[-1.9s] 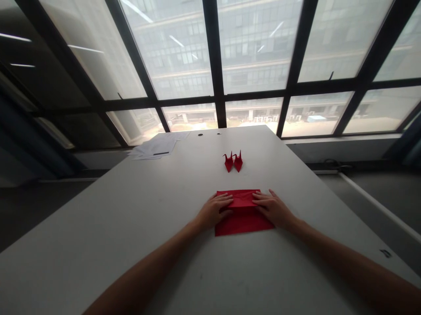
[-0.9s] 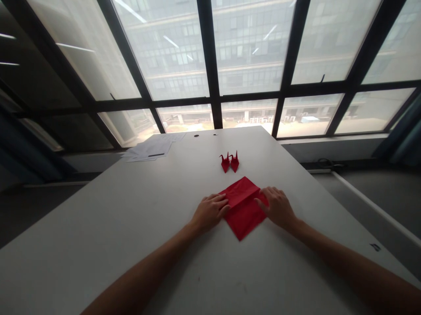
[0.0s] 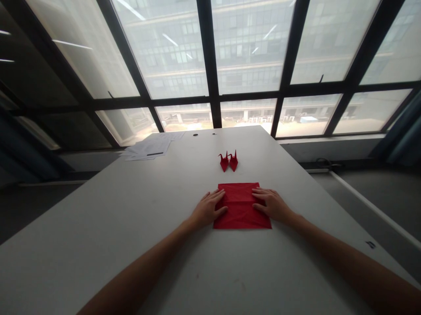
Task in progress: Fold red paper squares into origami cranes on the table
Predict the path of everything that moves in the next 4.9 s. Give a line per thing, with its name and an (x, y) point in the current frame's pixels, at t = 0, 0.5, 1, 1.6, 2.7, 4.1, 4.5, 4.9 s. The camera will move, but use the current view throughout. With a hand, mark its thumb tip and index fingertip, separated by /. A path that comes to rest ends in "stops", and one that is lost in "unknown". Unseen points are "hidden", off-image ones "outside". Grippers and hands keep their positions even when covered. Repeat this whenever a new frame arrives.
left hand: (227, 208)/(227, 191) (222, 202)/(227, 201) (227, 206)/(233, 205) (226, 207)/(227, 192) (224, 202)/(227, 198) (229, 211)/(232, 194) stops
right hand: (254, 204)/(250, 193) (258, 199)/(254, 201) (256, 198)/(258, 196) (254, 204)/(250, 196) (255, 201)/(252, 201) (253, 204)/(249, 197) (256, 199)/(254, 202) (253, 204)/(249, 200)

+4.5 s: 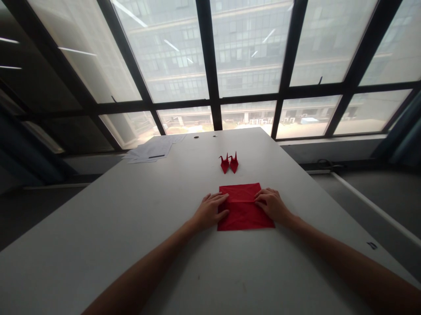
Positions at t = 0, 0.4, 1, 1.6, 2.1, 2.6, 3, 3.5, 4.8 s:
red origami paper square: (242, 206) (242, 207) (240, 204) (241, 206) (241, 207) (239, 199) (239, 206) (239, 205) (232, 194)
left hand: (228, 212)/(230, 195) (229, 211)/(231, 196) (224, 200)/(229, 199) (226, 203)/(229, 204) (226, 202)/(228, 203) (223, 198)/(226, 197) (225, 204)/(229, 204) (227, 205)/(231, 204) (223, 198)/(227, 198)
right hand: (256, 200)/(254, 204) (253, 205)/(250, 202) (256, 198)/(252, 200) (257, 199)/(254, 201) (256, 197)/(255, 189) (260, 189)/(263, 179) (255, 198)/(253, 200) (255, 198)/(254, 201) (240, 193)/(240, 193)

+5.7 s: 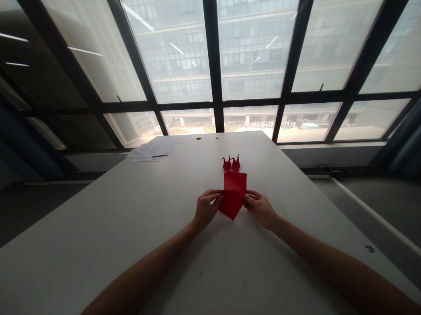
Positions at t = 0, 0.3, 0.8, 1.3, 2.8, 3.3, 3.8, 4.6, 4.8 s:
red origami paper square: (234, 194) (234, 196) (231, 204) (231, 208) (234, 211) (235, 212) (238, 213) (233, 213) (231, 212)
left hand: (223, 195)/(226, 194) (224, 196)/(226, 195) (225, 199)/(225, 198) (226, 200)/(223, 193) (235, 218)/(238, 200) (235, 216)/(239, 201) (236, 218)/(239, 201) (231, 213)/(236, 199) (229, 212)/(230, 197)
right hand: (245, 195)/(244, 192) (250, 190)/(250, 183) (240, 201)/(237, 202) (239, 208)/(240, 188) (235, 220)/(234, 204) (233, 220)/(233, 203) (242, 214)/(242, 198) (237, 218)/(233, 203) (237, 218)/(233, 204)

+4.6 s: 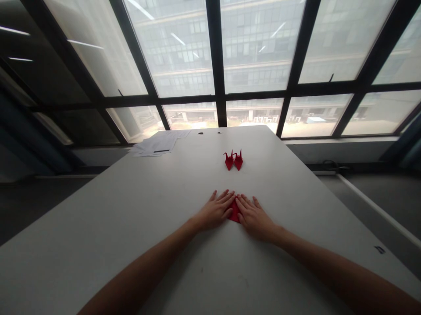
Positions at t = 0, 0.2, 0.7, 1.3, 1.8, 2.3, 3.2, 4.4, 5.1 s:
red origami paper square: (235, 209) (233, 208) (237, 206) (238, 205) (235, 204) (237, 203) (238, 201) stops
left hand: (232, 209)/(237, 195) (230, 208)/(232, 193) (235, 215)/(238, 196) (236, 217)/(238, 195) (230, 206)/(232, 191) (234, 212)/(239, 195) (232, 209)/(237, 194) (234, 217)/(242, 200) (236, 212)/(237, 210)
right hand: (239, 214)/(235, 199) (239, 214)/(235, 200) (244, 205)/(239, 194) (242, 208)/(250, 193) (235, 215)/(237, 196) (240, 210)/(237, 195) (245, 204)/(241, 192) (245, 201)/(240, 196) (242, 206)/(239, 205)

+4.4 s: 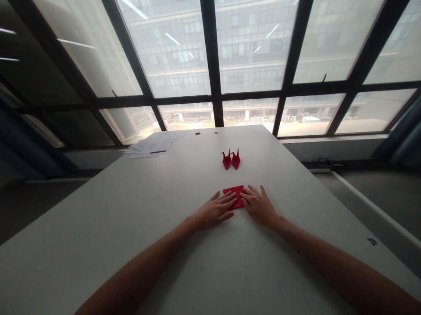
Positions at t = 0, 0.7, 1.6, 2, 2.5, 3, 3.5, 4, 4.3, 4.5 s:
left hand: (233, 215)/(240, 199) (234, 211)/(236, 208) (231, 207)/(239, 203) (232, 208)/(240, 204) (231, 206)/(235, 195) (234, 213)/(241, 199) (236, 215)/(238, 196) (231, 205)/(236, 195) (232, 208)/(237, 199) (232, 209)/(239, 204)
right hand: (243, 199)/(238, 195) (240, 204)/(237, 203) (247, 199)/(242, 200) (255, 191)/(249, 190) (249, 197)/(245, 198) (248, 198)/(243, 199) (232, 216)/(237, 197) (239, 208)/(243, 204) (241, 203)/(239, 208) (254, 198)/(246, 191)

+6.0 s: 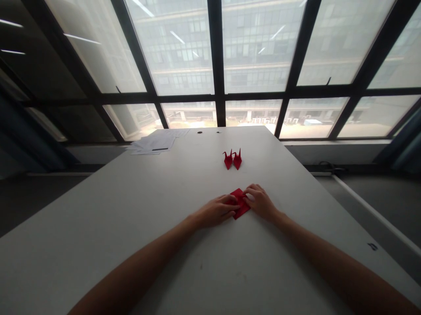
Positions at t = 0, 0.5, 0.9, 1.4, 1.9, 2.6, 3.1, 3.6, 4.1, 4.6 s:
left hand: (235, 213)/(243, 209) (235, 223)/(246, 211) (235, 226)/(246, 209) (232, 213)/(241, 202) (229, 198)/(234, 200) (233, 212)/(236, 200) (232, 211)/(236, 202) (233, 207)/(236, 204) (231, 206)/(234, 204) (224, 207)/(234, 197)
right hand: (245, 197)/(242, 196) (239, 210)/(237, 194) (242, 207)/(235, 194) (242, 207)/(235, 194) (246, 201)/(239, 199) (243, 203)/(239, 202) (244, 202)/(239, 202) (244, 201)/(239, 201) (244, 201)/(239, 202) (253, 203)/(240, 195)

